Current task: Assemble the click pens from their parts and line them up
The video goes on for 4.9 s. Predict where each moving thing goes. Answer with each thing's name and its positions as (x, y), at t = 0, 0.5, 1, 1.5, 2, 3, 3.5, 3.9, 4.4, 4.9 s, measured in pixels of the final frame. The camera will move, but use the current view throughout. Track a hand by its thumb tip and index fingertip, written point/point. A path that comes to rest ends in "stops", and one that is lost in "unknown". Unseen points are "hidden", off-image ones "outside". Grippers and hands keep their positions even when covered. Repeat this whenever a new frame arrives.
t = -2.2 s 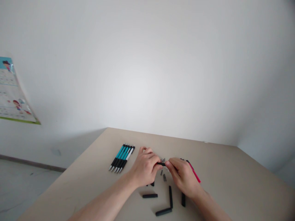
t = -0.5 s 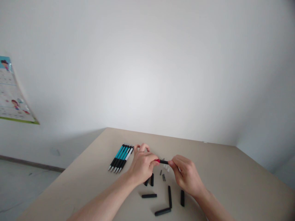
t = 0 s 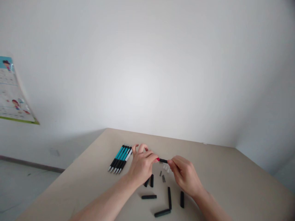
pink click pen with black grip: (157, 159) (153, 154) (154, 159) (152, 165) (147, 163) (110, 151) (117, 148) (119, 149) (117, 152) (115, 156)
pink pen barrel: (195, 174) (195, 174) (195, 174) (195, 174) (195, 174) hidden hidden hidden hidden (190, 160)
left hand: (155, 158)/(158, 162) (153, 151)/(143, 136) (153, 152)/(148, 140) (155, 153)/(153, 142) (151, 150)/(148, 139) (114, 146)/(115, 147) (119, 148)/(120, 151) (120, 148)/(119, 153) (133, 150)/(136, 152) (154, 161)/(159, 158)
right hand: (169, 161)/(172, 171) (165, 164)/(164, 171) (162, 168)/(163, 176) (166, 162)/(168, 172) (168, 160)/(171, 171) (175, 154)/(175, 161) (177, 153)/(176, 160) (184, 151)/(182, 155) (189, 161)/(188, 165) (188, 158)/(189, 163)

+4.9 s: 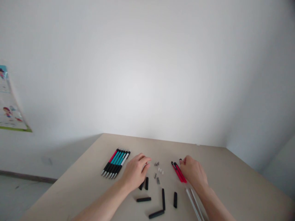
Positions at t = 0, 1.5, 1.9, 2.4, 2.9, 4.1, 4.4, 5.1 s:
pink pen barrel: (181, 161) (150, 163) (150, 164) (150, 164) (149, 162) (150, 163) (151, 165) (154, 166)
white ink refill: (197, 204) hidden hidden hidden hidden (200, 206) (202, 198) hidden
left hand: (148, 164)/(154, 161) (145, 166)/(152, 167) (147, 166)/(153, 168) (148, 166)/(153, 167) (146, 164)/(151, 165) (146, 166)/(152, 167) (147, 167)/(153, 169) (152, 169)/(160, 166)
right hand: (181, 160)/(182, 165) (163, 166)/(163, 170) (160, 164)/(159, 167) (162, 162)/(160, 166) (166, 167)/(164, 171) (200, 197)/(202, 198) (190, 176)/(189, 179) (165, 166)/(163, 170)

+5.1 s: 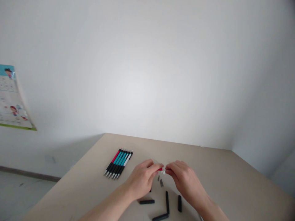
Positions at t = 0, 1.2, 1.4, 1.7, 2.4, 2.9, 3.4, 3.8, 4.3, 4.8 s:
pink pen barrel: (159, 169) (150, 160) (149, 163) (150, 167) (151, 166) (157, 171) (159, 171) (159, 172) (159, 170) (160, 174)
white ink refill: hidden (173, 168) (173, 168) (172, 168) (168, 173) (172, 172) (173, 174) (174, 175) (174, 176) (164, 173)
left hand: (156, 171)/(164, 168) (148, 163)/(163, 162) (150, 167)/(160, 168) (152, 170)/(157, 177) (150, 170)/(160, 175) (154, 170)/(162, 169) (159, 173)/(163, 172) (158, 173)/(165, 173) (159, 173)/(164, 173) (162, 175)/(165, 176)
right hand: (169, 168)/(167, 173) (174, 171)/(169, 169) (174, 171)/(169, 169) (174, 171)/(169, 170) (170, 175)/(165, 174) (170, 171)/(168, 173) (164, 168)/(162, 170) (163, 169)/(162, 172) (163, 171)/(159, 170) (168, 167)/(162, 155)

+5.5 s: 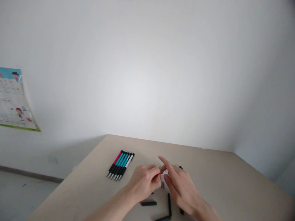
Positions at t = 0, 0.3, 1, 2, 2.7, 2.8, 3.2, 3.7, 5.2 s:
white ink refill: (165, 173) (163, 168) (165, 170) (158, 167) (159, 170) (159, 172) (161, 171) (161, 171) (158, 169)
left hand: (157, 174)/(158, 180) (154, 169)/(154, 174) (158, 171)/(157, 177) (152, 168)/(152, 174) (153, 171)/(154, 176) (154, 172)/(154, 177) (158, 173)/(159, 178) (159, 174)/(159, 177) (156, 170)/(153, 175)
right hand: (167, 174)/(160, 159) (173, 168)/(169, 172) (167, 170)/(165, 174) (169, 173)/(165, 175) (167, 170)/(162, 172) (165, 171)/(161, 173) (164, 172)/(159, 172) (164, 173)/(159, 170) (168, 173)/(165, 172)

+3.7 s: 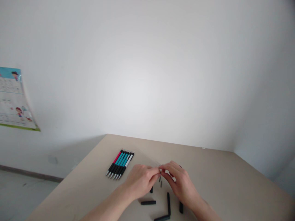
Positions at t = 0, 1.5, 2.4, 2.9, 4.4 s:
black pen grip section: (148, 203) (148, 203) (148, 203) (156, 185) (166, 166)
left hand: (158, 173)/(159, 177) (156, 169)/(152, 174) (154, 169)/(152, 175) (153, 169)/(152, 174) (156, 169)/(153, 176)
right hand: (164, 172)/(158, 170) (168, 173)/(165, 172) (164, 197)/(159, 196) (163, 186)/(162, 189) (172, 165)/(171, 167)

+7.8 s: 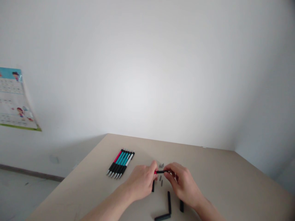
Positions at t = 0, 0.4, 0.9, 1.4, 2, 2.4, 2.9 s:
right hand: (165, 171)/(165, 175) (164, 171)/(166, 178) (164, 171)/(166, 179) (164, 172)/(166, 180) (164, 171)/(170, 183) (163, 173)/(169, 183) (164, 171)/(172, 184)

